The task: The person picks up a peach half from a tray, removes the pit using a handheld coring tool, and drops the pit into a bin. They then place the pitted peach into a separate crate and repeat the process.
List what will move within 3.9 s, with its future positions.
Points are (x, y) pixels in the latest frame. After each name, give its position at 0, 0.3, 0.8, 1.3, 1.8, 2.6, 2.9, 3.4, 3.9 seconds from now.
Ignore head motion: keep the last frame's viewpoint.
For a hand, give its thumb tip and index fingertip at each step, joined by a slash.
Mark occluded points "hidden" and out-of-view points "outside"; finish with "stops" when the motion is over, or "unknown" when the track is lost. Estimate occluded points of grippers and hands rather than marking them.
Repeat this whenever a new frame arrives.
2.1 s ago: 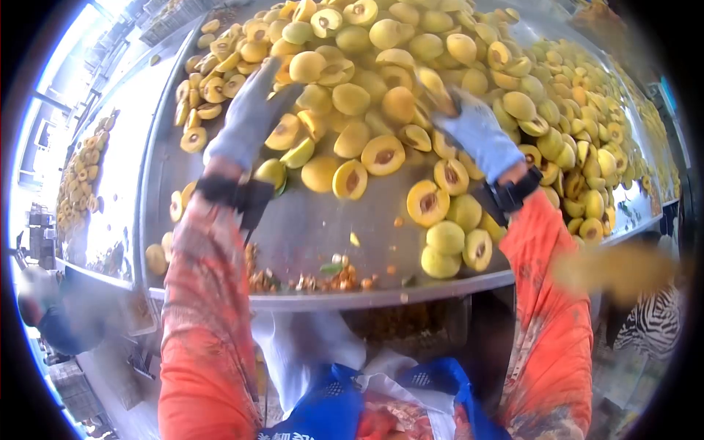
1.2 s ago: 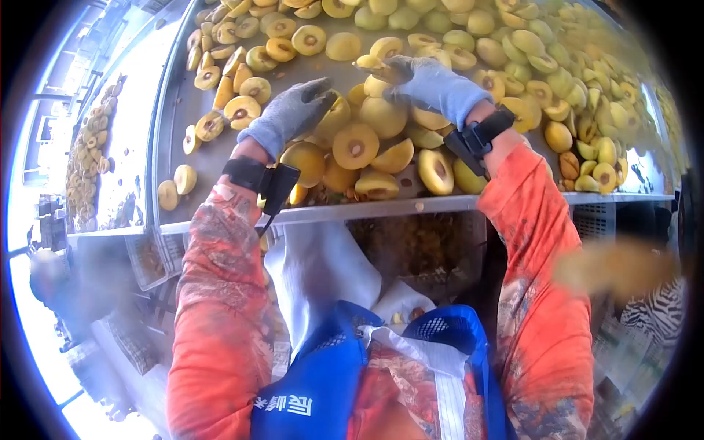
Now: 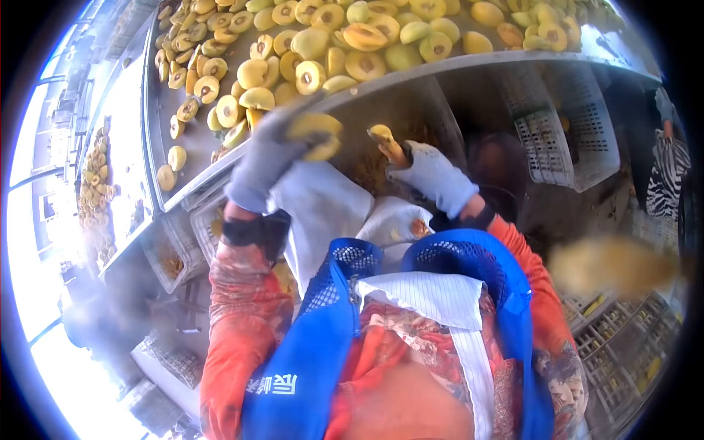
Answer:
wooden-handled coring tool: (391, 148) (402, 157) (412, 129) (383, 140) (380, 163) (377, 176) (370, 176) (391, 188) (397, 196)
yellow peach half: (316, 135) (361, 120) (365, 149) (372, 182) (359, 154) (365, 157) (360, 148) (382, 160) (395, 166)
left hand: (320, 133)/(318, 94) (361, 138)/(363, 107) (356, 132)/(367, 119) (356, 140)/(363, 134) (338, 131)/(355, 123) (352, 141)/(353, 126) (348, 133)/(347, 114) (384, 143)/(388, 131) (394, 140)/(404, 132)
right hand: (391, 171)/(396, 160) (403, 168)/(409, 156) (388, 156)/(393, 134) (373, 168)/(375, 157) (379, 186)/(388, 168) (376, 201)/(374, 189) (364, 207)/(362, 206) (394, 226)/(386, 223) (401, 232)/(390, 228)

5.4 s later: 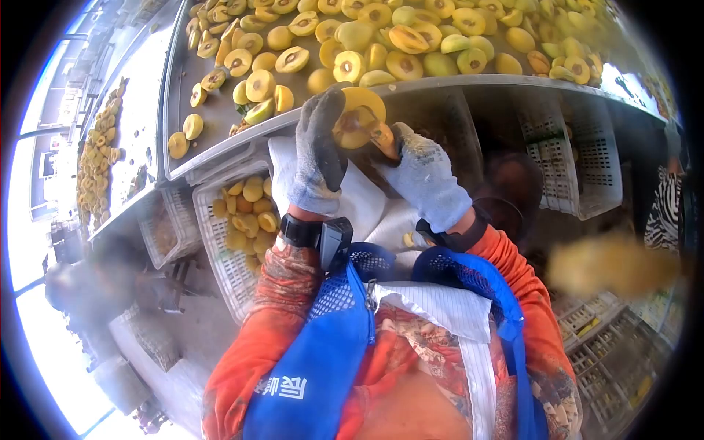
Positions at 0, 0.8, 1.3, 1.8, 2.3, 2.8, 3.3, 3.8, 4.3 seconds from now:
wooden-handled coring tool: (382, 137) (402, 152) (403, 168) (409, 151) (420, 176) (428, 182) (408, 186) (425, 173) (420, 149)
yellow peach half: (357, 115) (379, 133) (393, 131) (395, 113) (415, 139) (425, 143) (418, 148) hidden hidden
left hand: (347, 128)/(339, 88) (363, 122)/(373, 102) (387, 125)/(379, 102) (403, 108)/(397, 93) (412, 131)/(411, 112) (425, 131)/(427, 112) (406, 120)/(418, 111) (225, 166)/(208, 153) (295, 48)/(289, 38)
right hand: (373, 160)/(383, 135) (391, 173)/(406, 155) (381, 193)/(381, 184) (397, 177)/(394, 186) (412, 212)/(413, 218) (426, 226)/(419, 224) (411, 217)/(411, 218) (421, 183)/(428, 180) (415, 169)/(424, 151)

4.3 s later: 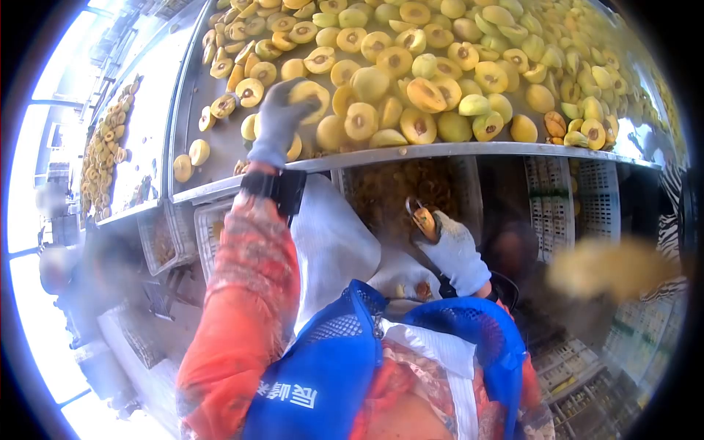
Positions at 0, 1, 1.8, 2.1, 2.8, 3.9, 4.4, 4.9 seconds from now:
wooden-handled coring tool: (422, 220) (384, 253) (422, 242) (419, 222) (395, 234) (399, 231) (394, 252) (395, 230)
yellow peach half: (309, 101) (383, 212) (253, 235) hidden hidden hidden hidden hidden
greenish peach half: (267, 154) (267, 154) (267, 154) (269, 152) (255, 139) (376, 239) (398, 247) (387, 240)
left hand: (308, 98)/(302, 82) (373, 201)/(380, 181) (228, 210)/(231, 201) (273, 147)/(259, 140) (254, 136)/(250, 118) (390, 229)/(386, 202) (393, 228)/(400, 207) (390, 220)/(391, 187)
right hand: (414, 240)/(426, 222) (370, 284)/(369, 281) (408, 275)/(405, 267) (412, 238)/(423, 227) (386, 251)/(399, 237) (386, 245)/(403, 234) (377, 268)/(383, 250) (381, 246)/(394, 229)

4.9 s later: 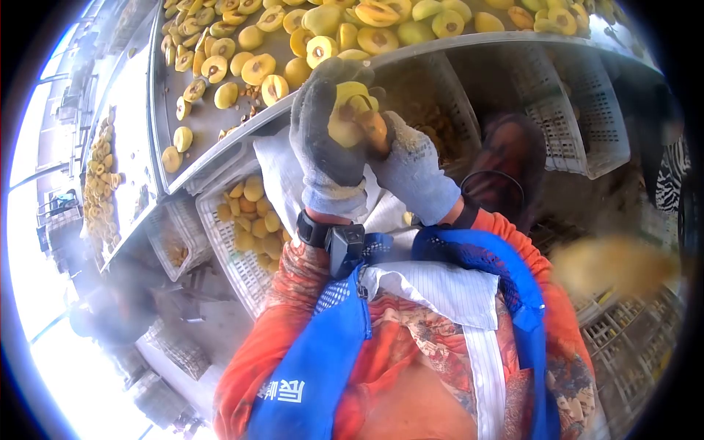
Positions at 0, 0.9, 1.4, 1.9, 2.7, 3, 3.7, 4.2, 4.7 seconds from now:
wooden-handled coring tool: (374, 129) (375, 141) (390, 155) (404, 163) (406, 138) (398, 135) (350, 130) (360, 149) (363, 150)
greenish peach half: (350, 112) (359, 106) (382, 122) (397, 126) hidden hidden hidden hidden hidden
orange-yellow peach half: (275, 90) (275, 90) (275, 90) (275, 90) (275, 90) (275, 79) (314, 121) (338, 128) (347, 126)
left hand: (350, 98)/(342, 68) (363, 88)/(371, 71) (379, 106)/(386, 92) (403, 105)/(423, 97) (240, 120)/(220, 109) (282, 83)/(272, 75) (316, 122)/(306, 88) (319, 107)/(328, 95) (325, 110)/(333, 96)
right hand: (363, 148)/(373, 129) (357, 175)/(354, 159) (396, 200)/(393, 200) (406, 200)/(395, 199) (402, 163)/(400, 156) (391, 159)/(394, 153) (341, 155)/(349, 132) (351, 172)/(347, 158) (355, 173)/(354, 156)

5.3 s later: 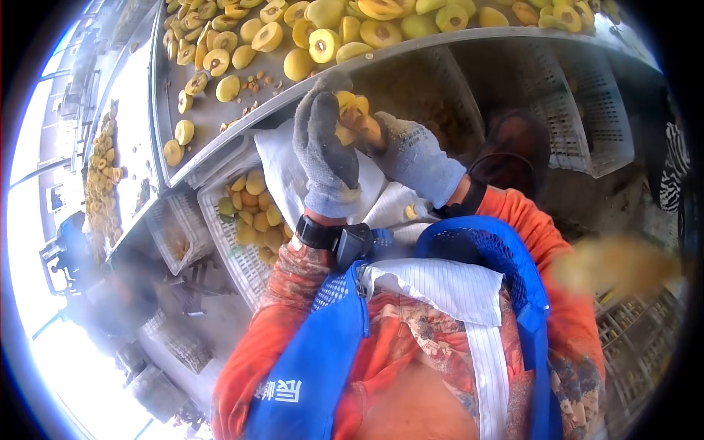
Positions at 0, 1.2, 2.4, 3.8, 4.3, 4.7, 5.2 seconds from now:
wooden-handled coring tool: (370, 130) (385, 143) (401, 157) (388, 125) (416, 117) (470, 124) (344, 88)
orange-yellow peach half: (349, 114) (376, 119) (396, 134) (335, 99) hidden hidden hidden
golden peach half: (299, 64) (299, 64) (299, 64) (299, 64) (299, 64) (290, 63) (282, 68)
left hand: (340, 101)/(338, 80) (375, 96)/(383, 83) (408, 117)/(419, 108) (330, 90)/(334, 73) (281, 75)/(264, 59) (299, 70)/(284, 46) (288, 71)/(280, 49)
right hand: (367, 144)/(369, 133) (389, 187)/(386, 188) (410, 188)/(396, 186) (377, 173)/(368, 167) (415, 135)/(422, 121) (431, 124)/(442, 101) (344, 109)/(351, 85)

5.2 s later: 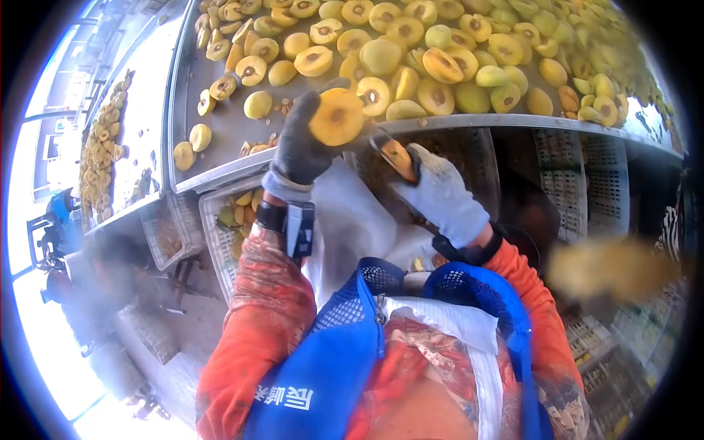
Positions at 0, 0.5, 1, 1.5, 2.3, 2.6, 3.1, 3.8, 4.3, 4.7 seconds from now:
wooden-handled coring tool: (396, 157) (402, 190) (455, 208) (451, 189) (440, 183) (438, 185) (418, 190) (425, 215) (446, 249) (468, 253)
golden peach half: (337, 117) (398, 162) (311, 186) hidden hidden hidden hidden hidden hidden hidden
pale yellow peach half: (372, 96) (372, 96) (372, 96) (381, 85) (389, 170) (403, 180) (402, 172) (428, 184) (437, 226) (427, 208)
left hand: (342, 122)/(337, 91) (385, 135)/(390, 119) (304, 161)/(300, 141) (385, 98)/(366, 70) (390, 174)/(382, 139) (402, 182)/(389, 148) (378, 151)/(396, 143) (416, 160)/(417, 144) (461, 206)/(460, 198) (437, 195)/(432, 173)
right hand: (392, 181)/(403, 155) (387, 220)/(384, 205) (445, 240)/(440, 233) (445, 205)/(451, 194) (418, 205)/(427, 192) (416, 204)/(425, 187) (405, 211)/(423, 195) (405, 244)/(406, 232) (441, 287)/(436, 281) (461, 299)/(459, 290)

